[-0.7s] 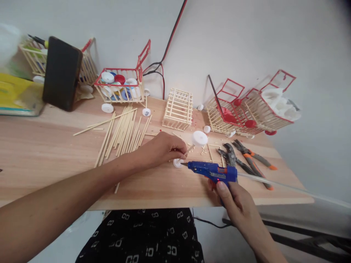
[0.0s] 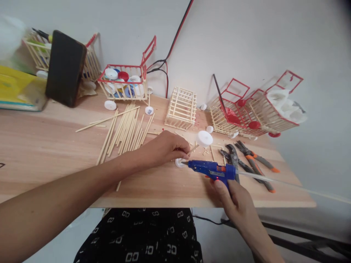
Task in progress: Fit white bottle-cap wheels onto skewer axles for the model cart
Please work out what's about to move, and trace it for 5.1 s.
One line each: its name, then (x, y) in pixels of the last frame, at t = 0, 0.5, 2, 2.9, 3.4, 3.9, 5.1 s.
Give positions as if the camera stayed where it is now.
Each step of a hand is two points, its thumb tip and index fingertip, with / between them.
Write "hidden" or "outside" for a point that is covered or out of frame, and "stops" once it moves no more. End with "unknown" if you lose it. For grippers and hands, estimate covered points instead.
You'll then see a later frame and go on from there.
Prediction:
blue hot glue gun: (215, 171) (215, 170) (213, 174) (216, 174) (228, 172) (219, 170) (216, 172)
right hand: (216, 182)/(210, 184) (215, 181)/(210, 181) (213, 184)/(212, 186) (217, 184)/(214, 184) (227, 182)/(222, 189) (220, 181)/(216, 184) (217, 183)/(221, 194)

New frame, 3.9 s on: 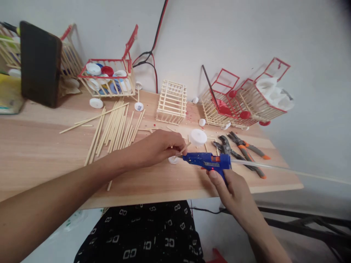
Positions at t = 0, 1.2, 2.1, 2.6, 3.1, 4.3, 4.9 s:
blue hot glue gun: (210, 161) (208, 164) (207, 163) (207, 163) (208, 163) (222, 162) (276, 153)
right hand: (211, 172)/(208, 175) (208, 174)/(213, 184) (209, 175)/(217, 186) (208, 175)/(216, 185) (209, 174)/(217, 184) (227, 170)/(221, 181) (284, 149)/(275, 164)

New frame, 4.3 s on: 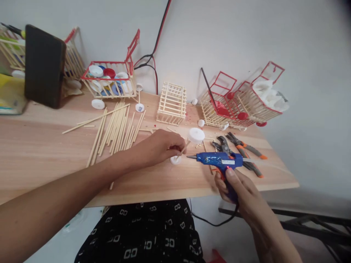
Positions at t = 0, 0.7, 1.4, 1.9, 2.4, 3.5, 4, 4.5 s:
blue hot glue gun: (222, 161) (269, 152) (254, 153) (251, 151) stops
skewer axle with two white cap wheels: (186, 146) (184, 145) (184, 140) (183, 130) (178, 118) (189, 89) (192, 96) (186, 101)
left hand: (181, 151)/(181, 155) (184, 151)/(185, 153) (185, 148)/(185, 151) (184, 139)/(182, 143) (176, 127)/(174, 132) (148, 112)/(143, 127) (148, 116)/(143, 128) (150, 120)/(149, 126)
right hand: (226, 169)/(221, 180) (280, 149)/(272, 164) (272, 150)/(267, 160) (205, 147)/(199, 133) (173, 133)/(174, 134) (186, 99)/(182, 104) (186, 104)/(182, 109) (175, 111)/(175, 120)

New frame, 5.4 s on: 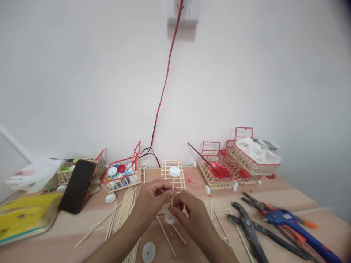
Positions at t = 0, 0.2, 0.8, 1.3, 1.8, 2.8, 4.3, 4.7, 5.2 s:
skewer axle with two white cap wheels: (173, 194) (169, 196) (171, 199) (170, 201) (171, 201) (192, 183) (171, 164) stops
left hand: (175, 191)/(174, 194) (173, 189)/(173, 195) (173, 194)/(171, 195) (172, 193)/(170, 200) (174, 196)/(169, 199) (158, 198)/(159, 197) (148, 206)/(151, 207) stops
right hand: (172, 208)/(175, 211) (171, 210)/(172, 214) (171, 207)/(174, 210) (170, 206)/(172, 212) (172, 207)/(174, 211) (191, 190)/(192, 195) (175, 163)/(177, 164) stops

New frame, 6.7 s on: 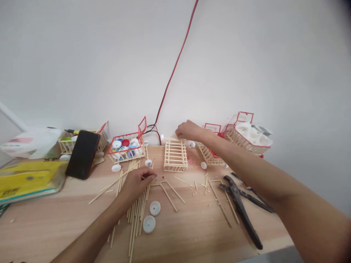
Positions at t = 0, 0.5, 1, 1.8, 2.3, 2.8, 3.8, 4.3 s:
left hand: (155, 176)/(157, 177) (155, 176)/(157, 177) (156, 175)/(156, 176) (164, 177)/(160, 190) (169, 186)/(174, 182) (159, 174)/(156, 182) (154, 169)/(156, 165) (145, 163)/(146, 165)
right hand: (182, 135)/(181, 139) (188, 134)/(189, 137) (190, 198)/(195, 201) (164, 196)/(165, 204) (168, 199)/(160, 187) (193, 171)/(187, 185) (181, 178)/(183, 190) (160, 209)/(155, 195)

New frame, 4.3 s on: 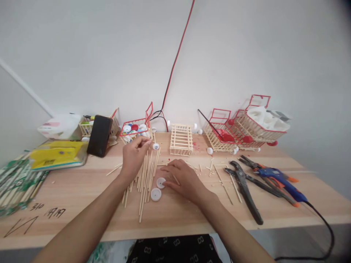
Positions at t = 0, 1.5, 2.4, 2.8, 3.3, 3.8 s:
left hand: (151, 142)/(152, 145) (154, 161)/(152, 162) (153, 159)/(150, 162) (153, 154)/(147, 161) (146, 154)/(144, 156) (152, 161)/(152, 163)
right hand: (165, 182)/(161, 171) (165, 186)/(162, 179) (166, 178)/(164, 174) (174, 166)/(170, 167) stops

